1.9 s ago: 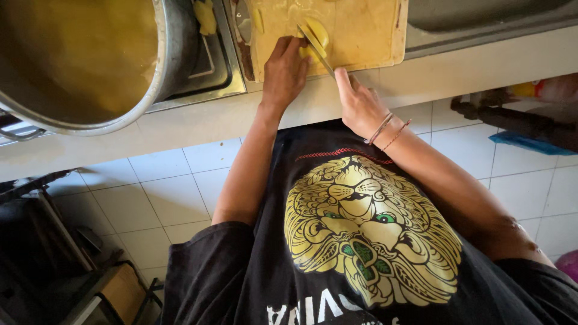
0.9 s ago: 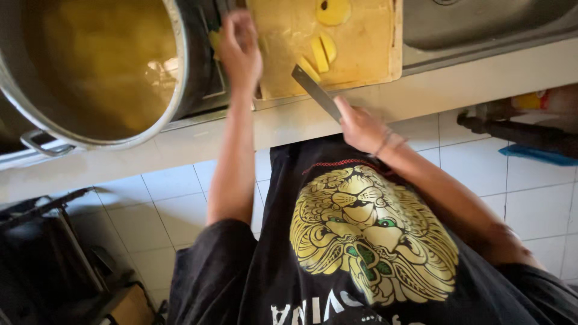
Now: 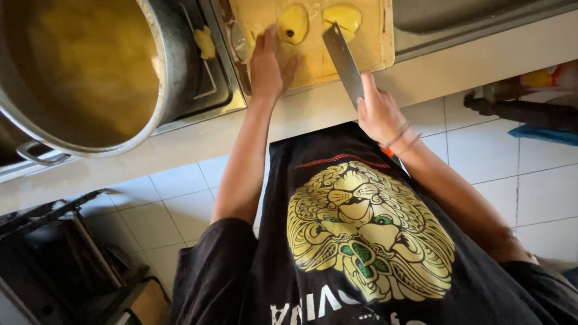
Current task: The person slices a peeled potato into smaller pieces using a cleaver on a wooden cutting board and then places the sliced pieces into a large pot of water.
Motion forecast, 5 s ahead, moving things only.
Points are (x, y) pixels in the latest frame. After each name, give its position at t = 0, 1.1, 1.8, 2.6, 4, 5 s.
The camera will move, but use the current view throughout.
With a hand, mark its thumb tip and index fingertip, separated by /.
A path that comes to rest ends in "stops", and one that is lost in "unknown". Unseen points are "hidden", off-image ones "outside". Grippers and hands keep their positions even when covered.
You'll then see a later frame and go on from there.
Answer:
cleaver with orange handle: (348, 72) (340, 61) (330, 53) (328, 62) (412, 86) (326, 77)
potato piece with dark spot: (293, 23) (318, 33) (303, 36) (290, 44) (330, 43) (294, 63)
left hand: (296, 57)/(279, 34) (320, 64)/(317, 45) (312, 63)/(308, 44) (316, 64)/(306, 44) (309, 57)/(316, 41) (304, 74)/(302, 60)
right hand: (360, 99)/(365, 67) (366, 92)/(356, 70) (356, 82)/(350, 57) (345, 85)/(345, 55) (409, 114)/(416, 94) (357, 110)/(341, 86)

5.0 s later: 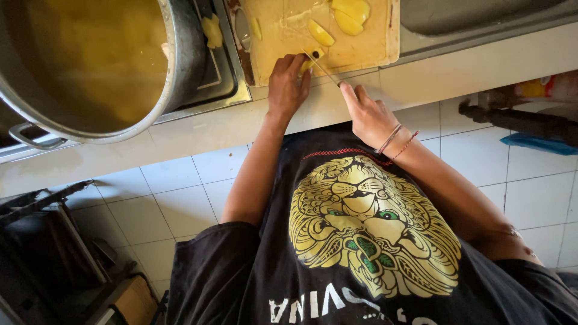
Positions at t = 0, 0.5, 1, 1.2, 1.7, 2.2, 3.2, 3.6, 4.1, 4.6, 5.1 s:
cleaver with orange handle: (331, 76) (367, 82) (421, 102) (427, 95) (429, 82) (450, 95) (441, 87) (419, 103) (436, 113) (368, 85) (384, 68)
peeled potato half cut in strips: (350, 14) (350, 14) (350, 14) (350, 14) (350, 14) (356, 18) outside hidden hidden hidden hidden
potato piece with dark spot: (310, 61) (291, 50) (313, 19) (311, 11) (95, 44) hidden hidden hidden hidden hidden hidden
left hand: (308, 71)/(307, 57) (296, 55)/(291, 33) (301, 28)/(303, 11) (302, 22)/(298, 5) (66, 21)/(59, 16) (340, 45)/outside (210, 13)/outside outside outside unknown
right hand: (359, 111)/(345, 86) (376, 106)/(382, 83) (416, 127)/(426, 109) (417, 123)/(426, 108) (418, 112)/(429, 96) (434, 126)/(446, 111) (420, 114)/(444, 93) (403, 130)/(419, 116) (418, 135)/(439, 118) (386, 106)/(390, 82) (399, 95)/(400, 70)

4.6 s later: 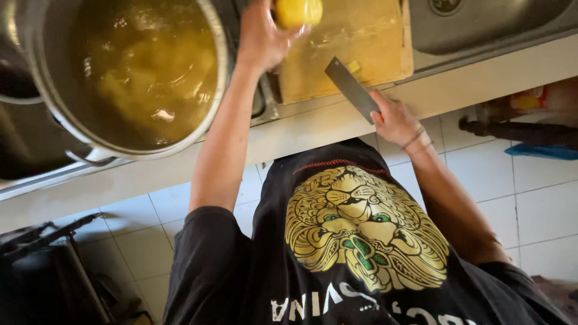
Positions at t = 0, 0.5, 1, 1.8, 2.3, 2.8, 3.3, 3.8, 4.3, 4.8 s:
cleaver with orange handle: (357, 93) (369, 75) (362, 80) (354, 82) (347, 80) (342, 77) (357, 68) (361, 93) (358, 101) (397, 97)
peeled yellow potato: hidden (333, 62) (333, 71) (336, 71) (334, 72) (336, 73) (348, 71) (359, 68) (370, 66) (335, 70)
right hand: (375, 110)/(376, 89) (385, 98)/(383, 76) (388, 101)/(380, 83) (386, 103)/(372, 86) (381, 99)/(365, 83) (376, 97)/(362, 83) (368, 93)/(371, 65) (380, 113)/(378, 90) (380, 120)/(364, 105) (415, 124)/(411, 104)

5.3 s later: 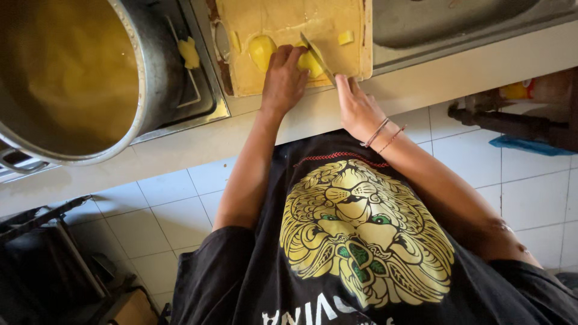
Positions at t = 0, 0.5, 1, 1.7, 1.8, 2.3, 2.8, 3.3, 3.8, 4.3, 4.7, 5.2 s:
cleaver with orange handle: (325, 68) (324, 66) (333, 65) (329, 69) (330, 63) (323, 60) (318, 66) (317, 69) (316, 74) (379, 77) (360, 54) (318, 64)
peeled yellow potato: (309, 60) (313, 55) (309, 52) (306, 63) (309, 59) (330, 33) (330, 33) (330, 33) (330, 33) (330, 33) (319, 37) (306, 55)
peeled potato half: (262, 51) (262, 51) (262, 51) (262, 51) (262, 51) (297, 55) (303, 52) (304, 51) (307, 58) (300, 49) (299, 46) (281, 51)
left hand: (306, 74)/(305, 49) (308, 73)/(308, 49) (306, 68)/(305, 47) (301, 65)/(303, 53) (296, 67)/(299, 53) (293, 71)/(291, 43) (298, 71)/(301, 48) (298, 70)/(295, 51) (296, 66)/(296, 55) (301, 71)/(286, 41) (325, 55)/(291, 27) (337, 62)/(292, 30)
right hand: (347, 100)/(341, 78) (345, 105)/(340, 81) (346, 97)/(347, 74) (342, 95)/(345, 67) (341, 97)/(348, 69) (343, 93)/(341, 67) (338, 104)/(333, 79) (337, 99)/(336, 77) (335, 110)/(332, 80) (387, 102)/(394, 80) (362, 81)/(363, 57) (321, 98)/(320, 73)

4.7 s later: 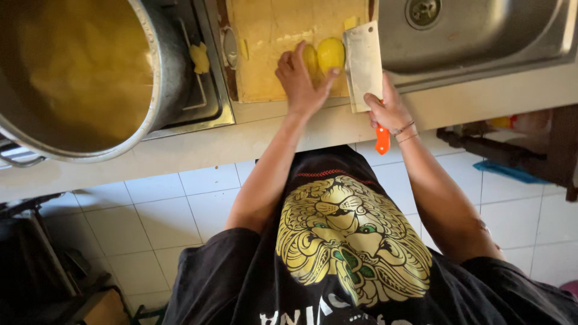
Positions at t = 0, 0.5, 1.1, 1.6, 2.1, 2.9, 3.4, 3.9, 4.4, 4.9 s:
cleaver with orange handle: (365, 74) (326, 80) (197, 66) (301, 54) (359, 68) (326, 77) (315, 87) (315, 89) (313, 89) (307, 73)
peeled yellow potato: (331, 55) (319, 71) (113, 36) hidden hidden hidden hidden hidden hidden hidden
peeled potato half: (310, 61) (298, 63) (133, 36) hidden hidden hidden hidden hidden hidden hidden
peeled yellow potato: hidden hidden hidden hidden outside (298, 58) (299, 69) (300, 71) (301, 72) (299, 63)
left hand: (333, 72)/(303, 43) (345, 80)/(305, 46) (160, 28)/(110, 6) (148, 56)/(143, 43) outside (299, 65)/(298, 55) (299, 80)/(297, 67) stops
right hand: (365, 99)/(368, 77) (326, 112)/(327, 88) (221, 103)/(215, 78) (305, 97)/(309, 65) (356, 106)/(364, 76) (336, 109)/(340, 84) (335, 119)/(331, 101) (335, 123)/(329, 104) (330, 120)/(324, 102) (329, 115)/(323, 89)

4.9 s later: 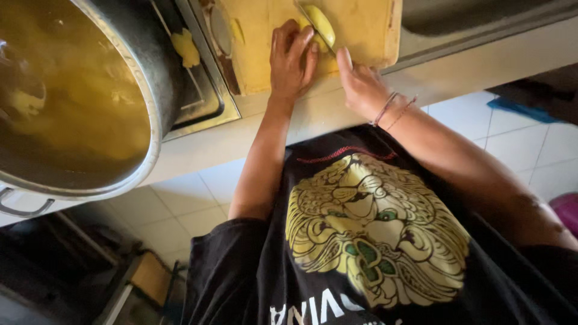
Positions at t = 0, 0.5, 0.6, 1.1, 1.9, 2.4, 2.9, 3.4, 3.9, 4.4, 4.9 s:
cleaver with orange handle: (323, 38) (326, 39) (322, 34) (328, 37) (315, 60) (313, 66) (311, 60) (311, 65) (313, 60) (386, 65) (331, 70)
peeled yellow potato: (315, 29) (314, 39) (317, 42) (306, 50) (290, 61) (291, 57) (293, 52) (293, 50) (297, 47) (306, 38) (315, 28)
round potato slice: hidden (337, 6) (337, 6) (337, 6) (337, 6) (337, 6) (337, 6) (337, 6) (337, 6) (330, 4) (268, 51)
left hand: (314, 54)/(313, 37) (321, 46)/(310, 27) (323, 44)/(312, 24) (319, 21)/(312, 1) (297, 74)/(279, 48) (293, 70)/(286, 48) (292, 67)/(287, 45) (290, 68)/(285, 52) (288, 64)/(285, 49) (334, 28)/outside (291, 63)/(265, 39)
right hand: (352, 87)/(345, 56) (346, 84)/(342, 51) (346, 83)/(343, 49) (339, 78)/(342, 44) (340, 97)/(334, 74) (341, 101)/(331, 80) (340, 103)/(330, 79) (339, 97)/(333, 75) (333, 92)/(332, 62) (384, 104)/(403, 77) (345, 98)/(348, 73)

